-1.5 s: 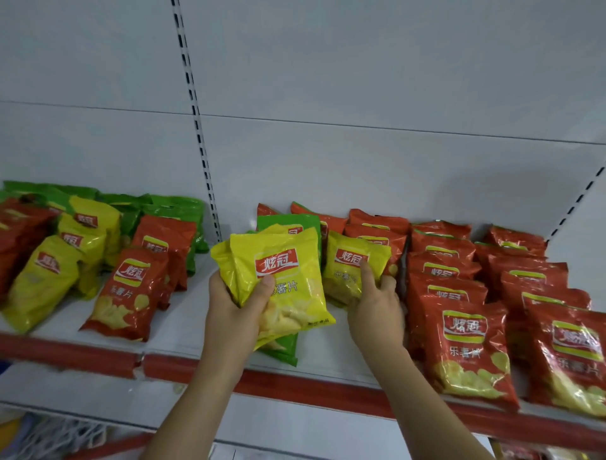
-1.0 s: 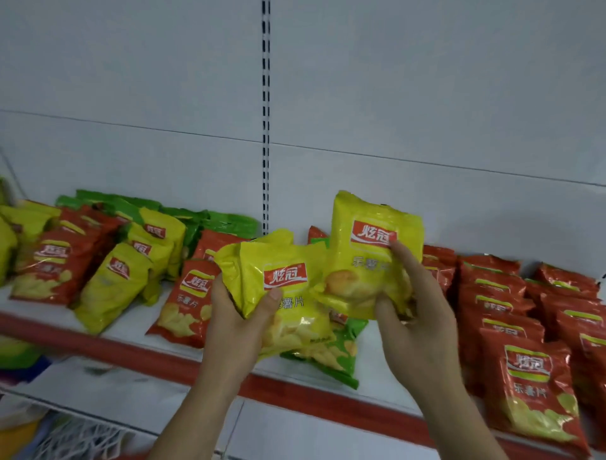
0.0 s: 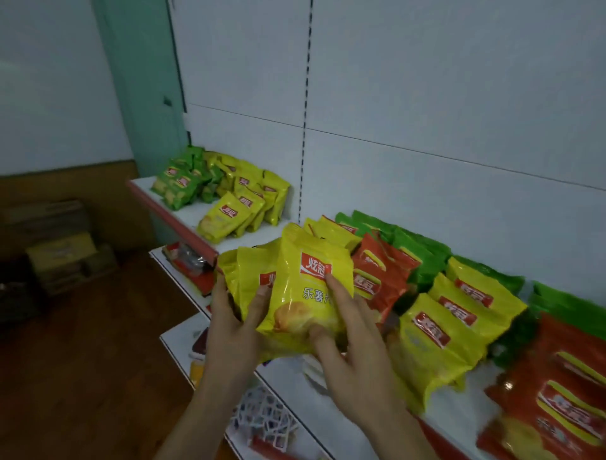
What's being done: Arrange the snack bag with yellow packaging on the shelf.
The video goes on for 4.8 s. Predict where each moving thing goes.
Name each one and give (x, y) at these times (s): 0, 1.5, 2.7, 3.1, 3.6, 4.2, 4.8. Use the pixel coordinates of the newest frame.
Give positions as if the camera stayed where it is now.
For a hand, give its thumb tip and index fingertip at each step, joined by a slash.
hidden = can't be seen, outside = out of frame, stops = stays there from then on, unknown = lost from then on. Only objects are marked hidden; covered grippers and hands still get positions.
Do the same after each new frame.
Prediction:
yellow chip bag: (309, 287) (165, 186) (228, 190) (217, 171) stops
yellow chip bag: (259, 292) (140, 181) (170, 166) (172, 161) (198, 168) (214, 195) (207, 177)
yellow chip bag: (229, 275) (120, 162) (159, 148) (161, 144) (170, 147) (167, 152) (174, 158)
left hand: (263, 288)/(246, 268) (146, 180)/(136, 166) (173, 165)/(180, 159) (176, 161)/(183, 153) (178, 153)/(188, 151) (174, 158)/(183, 157) (182, 164)/(190, 161)
right hand: (315, 325)/(331, 273) (167, 193)/(180, 173) (226, 200)/(246, 189) (218, 182)/(237, 178) (207, 184)/(220, 169) (221, 207)/(235, 198) (208, 194)/(228, 186)

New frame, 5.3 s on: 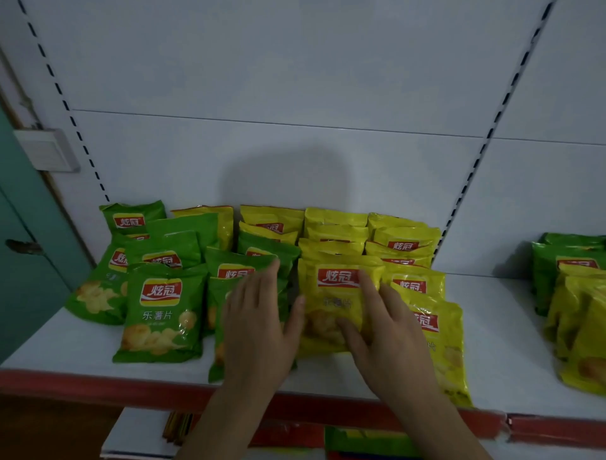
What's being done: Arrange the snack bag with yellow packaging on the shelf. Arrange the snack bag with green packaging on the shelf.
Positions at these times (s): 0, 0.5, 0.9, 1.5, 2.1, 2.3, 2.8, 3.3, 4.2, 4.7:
yellow chip bag: (337, 304) (328, 330) (326, 331) (336, 341) stops
green chip bag: (223, 322) (223, 322) (223, 322) (223, 322) (174, 335) (149, 333) (66, 324) outside outside outside
green chip bag: (237, 266) (237, 266) (237, 266) (237, 266) (237, 266) (237, 266) (234, 287) (219, 259) (173, 286) (172, 267)
green chip bag: (269, 251) (269, 251) (269, 251) (269, 251) (269, 251) (269, 251) (269, 251) (267, 260) (264, 276) (282, 214)
left hand: (300, 295)/(276, 265) (284, 333)/(273, 298) (282, 335)/(269, 296) (252, 349)/(244, 313) (229, 325)/(201, 289) (227, 317)/(210, 288) (158, 319)/(140, 302) (155, 301)/(144, 277) (176, 287)/(154, 258) (177, 267)/(155, 245)
right hand: (342, 323)/(363, 273) (334, 348)/(349, 304) (333, 345)/(353, 302) (272, 358)/(294, 309) (252, 339)/(262, 302) (240, 340)/(250, 299) (236, 329)/(248, 279) (237, 300)/(255, 258) (270, 276)/(275, 239) (313, 219)/(318, 203)

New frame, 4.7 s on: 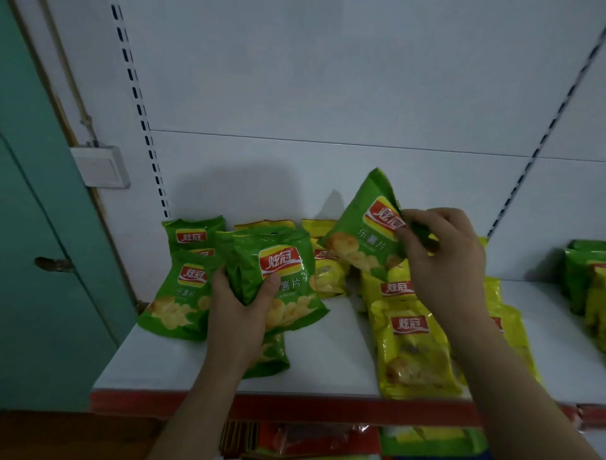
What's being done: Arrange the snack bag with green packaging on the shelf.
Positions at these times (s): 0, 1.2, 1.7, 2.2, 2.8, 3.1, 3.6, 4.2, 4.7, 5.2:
green chip bag: (237, 270) outside outside outside outside outside outside outside outside outside
green chip bag: (282, 280) outside outside outside outside outside outside outside outside outside
green chip bag: (372, 228) outside outside outside outside outside outside outside outside outside
left hand: (277, 279)/(247, 259) outside outside outside outside outside outside outside outside outside
right hand: (405, 232)/(407, 217) outside outside outside outside outside outside outside unknown

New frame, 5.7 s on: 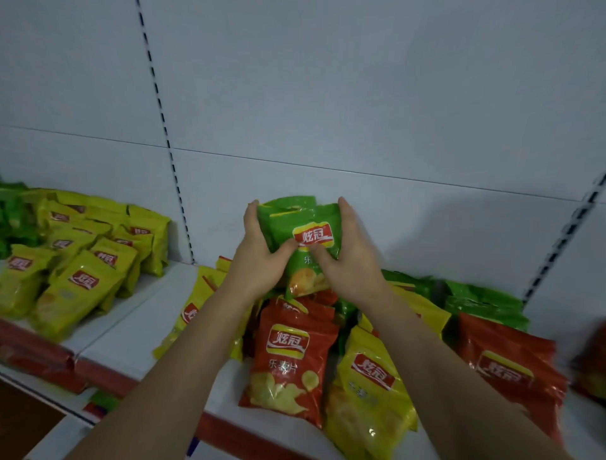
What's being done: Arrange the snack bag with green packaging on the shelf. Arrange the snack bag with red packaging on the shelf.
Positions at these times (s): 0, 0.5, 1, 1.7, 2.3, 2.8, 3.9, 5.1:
green chip bag: (284, 218) (281, 231) (287, 254) (287, 254) (287, 254) (287, 254) (287, 254) hidden
green chip bag: (309, 247) (304, 269) (332, 283) stops
red chip bag: (526, 413) (526, 413) (526, 413) (526, 413) (552, 416) (469, 366) (479, 325) outside
red chip bag: (508, 368) (508, 368) (508, 368) (508, 368) (508, 368) (494, 381) (503, 370) outside
red chip bag: (508, 334) (508, 334) (508, 334) (508, 334) (508, 334) (508, 334) hidden outside
left hand: (296, 241)/(256, 202) (289, 260)/(258, 214) (310, 270)/(291, 225) (480, 359)/(458, 304) (533, 391)/(467, 323) (450, 346)/(437, 346) (510, 358)/(486, 339) outside
right hand: (313, 246)/(343, 202) (308, 263)/(331, 228) (339, 272)/(357, 240) (522, 392)/(544, 348) (586, 429)/outside (504, 402)/(555, 369) (536, 392)/(573, 360) outside

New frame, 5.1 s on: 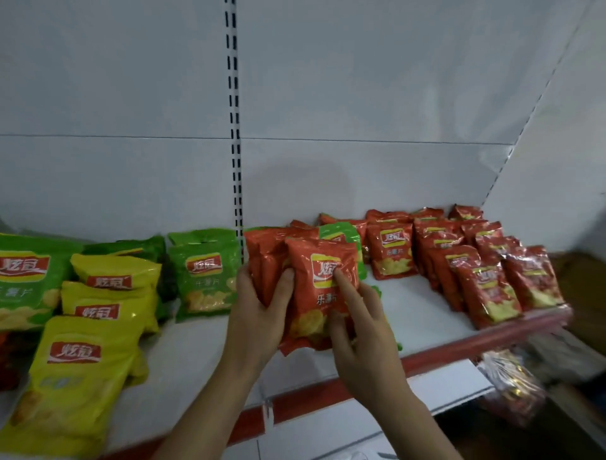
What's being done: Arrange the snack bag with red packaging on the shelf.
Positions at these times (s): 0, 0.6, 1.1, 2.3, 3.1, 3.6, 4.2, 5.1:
red chip bag: (258, 256) (322, 247) (338, 225) (379, 233) (391, 255) (418, 278) (415, 296) (425, 296)
red chip bag: (274, 280) (364, 274) (379, 263) (415, 260) (408, 274) (413, 251) stops
red chip bag: (320, 289) (445, 259) (402, 252) (402, 238) stops
left hand: (289, 273)/(269, 253) (349, 258)/(327, 257) (365, 247)/(346, 245) (409, 242)/(382, 234) (392, 251)/(372, 247) (414, 270)/(395, 258) (413, 292)/(398, 277) (348, 307)/(324, 293)
right hand: (334, 315)/(338, 273) (433, 280)/(450, 248) (390, 276)/(404, 249) (413, 291)/(416, 249) (407, 289)/(405, 257) (427, 303)/(419, 256) (424, 312)/(418, 283) (356, 343)/(351, 299)

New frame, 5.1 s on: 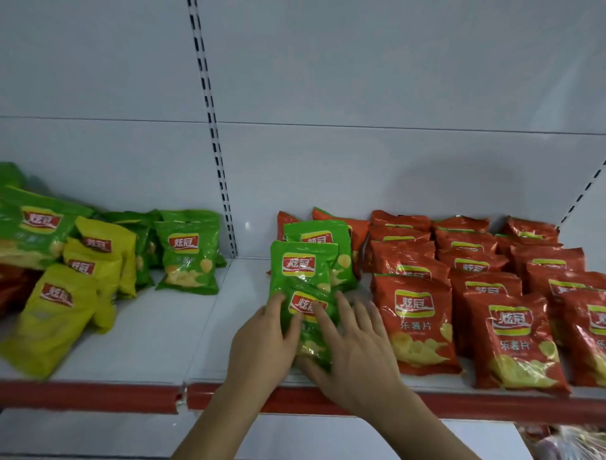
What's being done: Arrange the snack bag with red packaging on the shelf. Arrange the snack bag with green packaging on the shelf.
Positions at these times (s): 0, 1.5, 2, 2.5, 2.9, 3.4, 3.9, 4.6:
green chip bag: (308, 324) (210, 279) (190, 276) (140, 272) (8, 271) outside outside outside
green chip bag: (301, 270) (269, 283) (248, 290) (204, 282) (137, 270) (58, 286) (86, 295) (198, 281)
green chip bag: (322, 242) (322, 242) (316, 261) (259, 278) (160, 309) (195, 269) (213, 263) (156, 264)
left hand: (303, 313)/(287, 293) (268, 279)/(243, 259) (244, 282)/(215, 263) (211, 277)/(186, 256) (151, 289)/(126, 257) (42, 274)/(19, 247) (73, 285)/(59, 260) (69, 270)/(41, 249)
right hand: (298, 354)/(317, 307) (300, 304)/(312, 268) (335, 281)/(339, 244) (294, 283)/(289, 252) (147, 334)/(191, 281) (188, 298)/(207, 261) (192, 295)/(214, 263) (202, 300)/(213, 258)

